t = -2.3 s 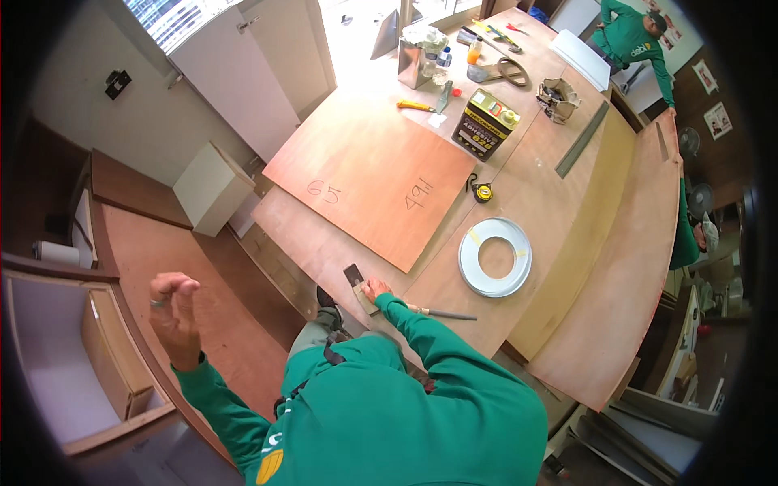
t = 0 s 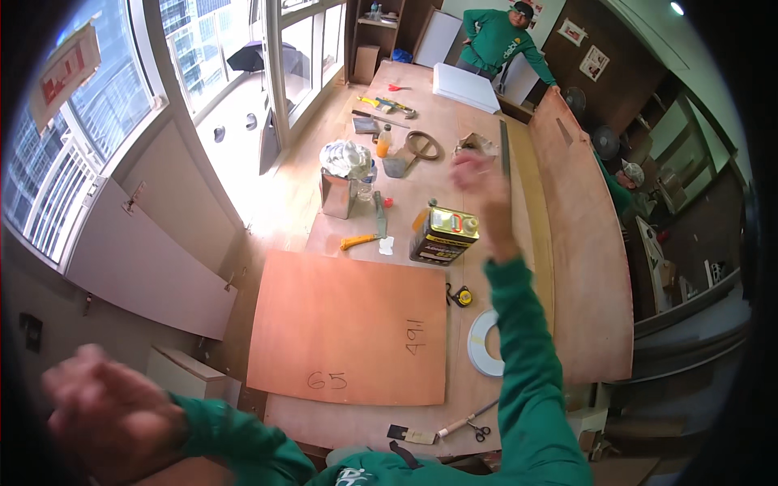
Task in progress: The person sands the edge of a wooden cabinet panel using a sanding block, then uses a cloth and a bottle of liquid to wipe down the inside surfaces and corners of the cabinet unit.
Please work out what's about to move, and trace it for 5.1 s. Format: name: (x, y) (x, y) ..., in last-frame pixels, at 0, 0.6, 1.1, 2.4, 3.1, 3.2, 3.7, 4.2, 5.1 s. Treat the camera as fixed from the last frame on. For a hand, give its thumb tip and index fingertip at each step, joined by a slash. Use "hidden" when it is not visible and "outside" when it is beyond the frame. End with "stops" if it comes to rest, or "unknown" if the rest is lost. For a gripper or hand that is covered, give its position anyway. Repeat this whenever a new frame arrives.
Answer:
white cloth: (345, 158) (345, 156) (428, 160) (461, 347) (522, 418) (522, 422) (521, 432) (555, 434) outside
clear plastic bottle with blue cap: (363, 186) (363, 186) (363, 186) (414, 303) (533, 441) (528, 438) (472, 425) (518, 431) outside
left hand: (119, 373)/(102, 372) (334, 319)/(334, 307) (370, 224)/(369, 215) (423, 295)/(426, 271) (546, 445)/(566, 431) (541, 448)/(555, 430) (494, 438)/(488, 415) (538, 444)/(535, 411) outside
right hand: (469, 182)/(465, 166) (360, 166)/(362, 169) (469, 179)/(475, 169) (455, 354)/(453, 350) (509, 412)/(505, 399) (506, 416)/(502, 402) (514, 422)/(513, 412) (543, 411)/(539, 405) (447, 484)/(444, 468)

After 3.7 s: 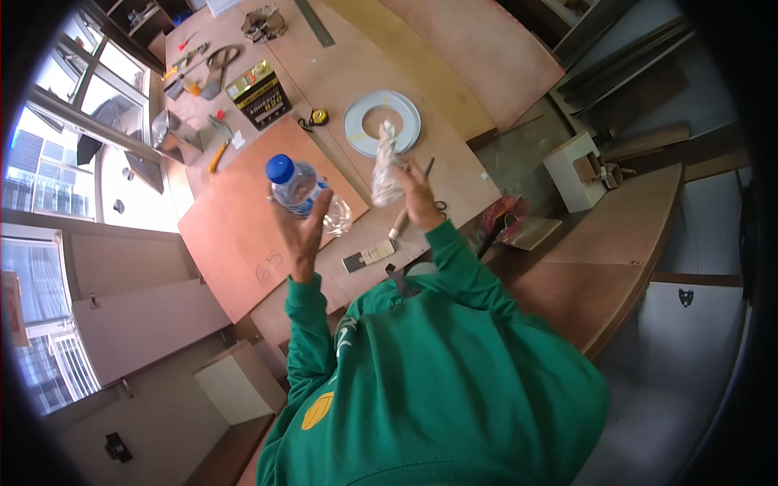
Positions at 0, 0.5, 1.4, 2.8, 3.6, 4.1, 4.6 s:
white cloth: (387, 168) (437, 145) (342, 278) (615, 326) (642, 233) (633, 234) (640, 244)
clear plastic bottle with blue cap: (306, 194) (395, 170) (364, 311) (633, 268) (644, 199) (643, 181) (645, 182)
left hand: (325, 189)/(299, 173) (419, 167)/(387, 139) (384, 295)/(341, 313) (628, 280)/(645, 285) (638, 208)/(658, 216) (636, 194)/(656, 206) (638, 193)/(657, 208)
right hand: (397, 167)/(391, 159) (420, 137)/(411, 135) (348, 270)/(323, 254) (629, 335)/(629, 343) (646, 247)/(645, 244) (634, 239)/(626, 231) (636, 243)/(630, 229)

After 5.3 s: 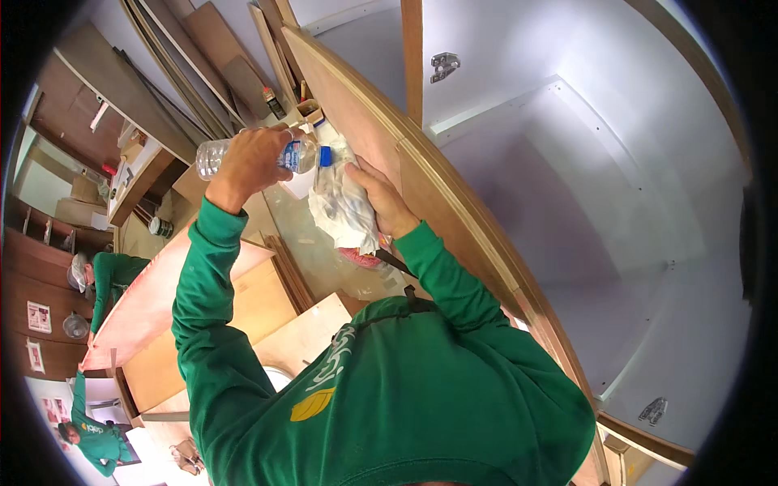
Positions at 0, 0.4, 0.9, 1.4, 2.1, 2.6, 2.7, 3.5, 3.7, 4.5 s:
white cloth: (342, 198) (340, 193) (348, 187) (479, 162) (533, 129) (514, 135) (488, 149) (503, 144) (482, 154) (527, 133)
clear plastic bottle with blue cap: (267, 157) (266, 157) (291, 155) (313, 185) (358, 201) (372, 53) (384, 53) (407, 71) (407, 69) (414, 70)
left hand: (284, 176)/(301, 137) (281, 178)/(300, 139) (304, 171)/(310, 127) (332, 188)/(315, 161) (373, 208)/(353, 178) (392, 50)/(363, 34) (403, 49)/(374, 33) (421, 66)/(404, 51) (423, 65)/(407, 51) (428, 66)/(411, 52)
right hand: (350, 168)/(336, 159) (347, 168)/(334, 157) (355, 149)/(347, 140) (468, 121)/(461, 116) (519, 107)/(514, 107) (498, 114)/(492, 108) (489, 119)/(482, 113) (497, 115)/(494, 111) (489, 118)/(488, 113) (524, 103)/(522, 96)

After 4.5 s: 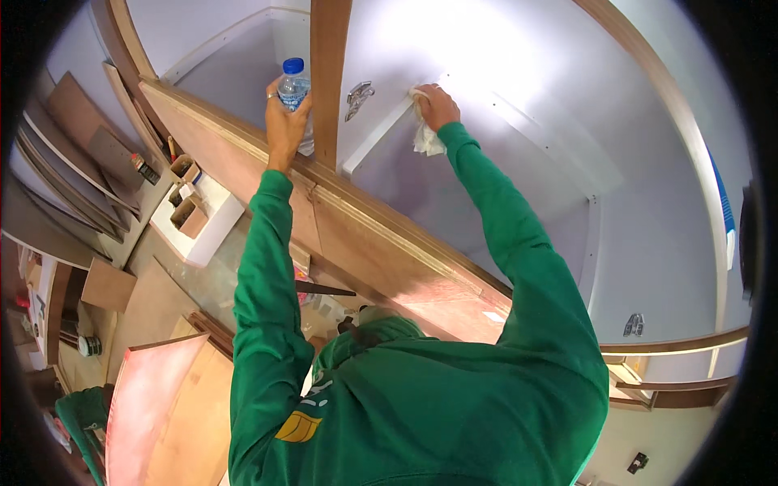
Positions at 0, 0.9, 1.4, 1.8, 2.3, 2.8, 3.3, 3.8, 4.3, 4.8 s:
white cloth: (425, 130) (413, 141) (422, 140) (426, 117) (409, 142) (410, 149) (395, 170) (360, 171) (376, 177) (370, 176)
right hand: (415, 100)/(412, 94) (408, 102)/(404, 96) (411, 108)/(409, 101) (426, 87)/(426, 81) (411, 102)/(408, 95) (396, 119)/(392, 112) (385, 135)/(378, 128) (359, 161)/(355, 156) (356, 162)/(350, 155) (364, 154)/(365, 147)

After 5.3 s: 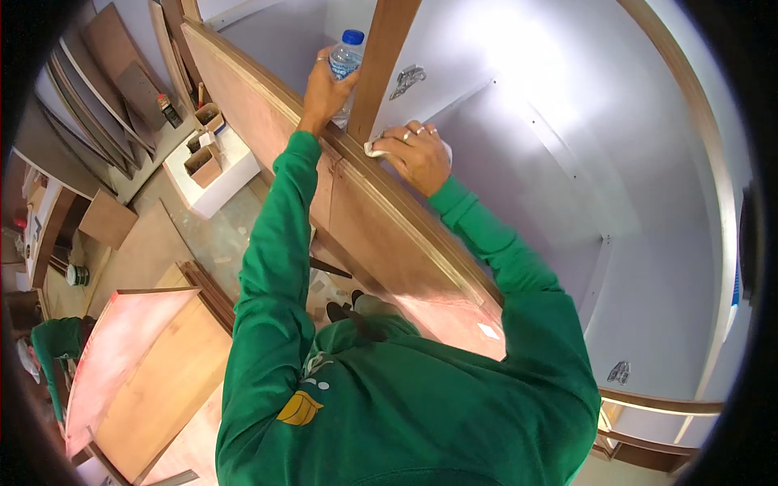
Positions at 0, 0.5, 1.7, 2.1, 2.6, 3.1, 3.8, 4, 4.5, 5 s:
white cloth: (379, 151) (385, 149) (396, 159) (378, 160) (387, 156) (379, 160) (397, 162) (373, 158) (375, 155) (381, 170)
clear plastic bottle with blue cap: (345, 72) (348, 70) (347, 73) (338, 72) (335, 70) (328, 70) stops
left hand: (362, 69)/(341, 50) (364, 66)/(339, 48) (365, 67)/(344, 48) (363, 68)/(340, 49) (362, 72)/(340, 52) (348, 71)/(329, 54) stops
right hand: (387, 153)/(380, 148) (386, 151)/(386, 143) (397, 162)/(396, 154) (384, 171)/(383, 162) (386, 166)/(390, 157) (380, 170)/(384, 161) (395, 160)/(401, 153) (376, 171)/(380, 163) (379, 169)/(382, 160) (384, 172)/(387, 167)

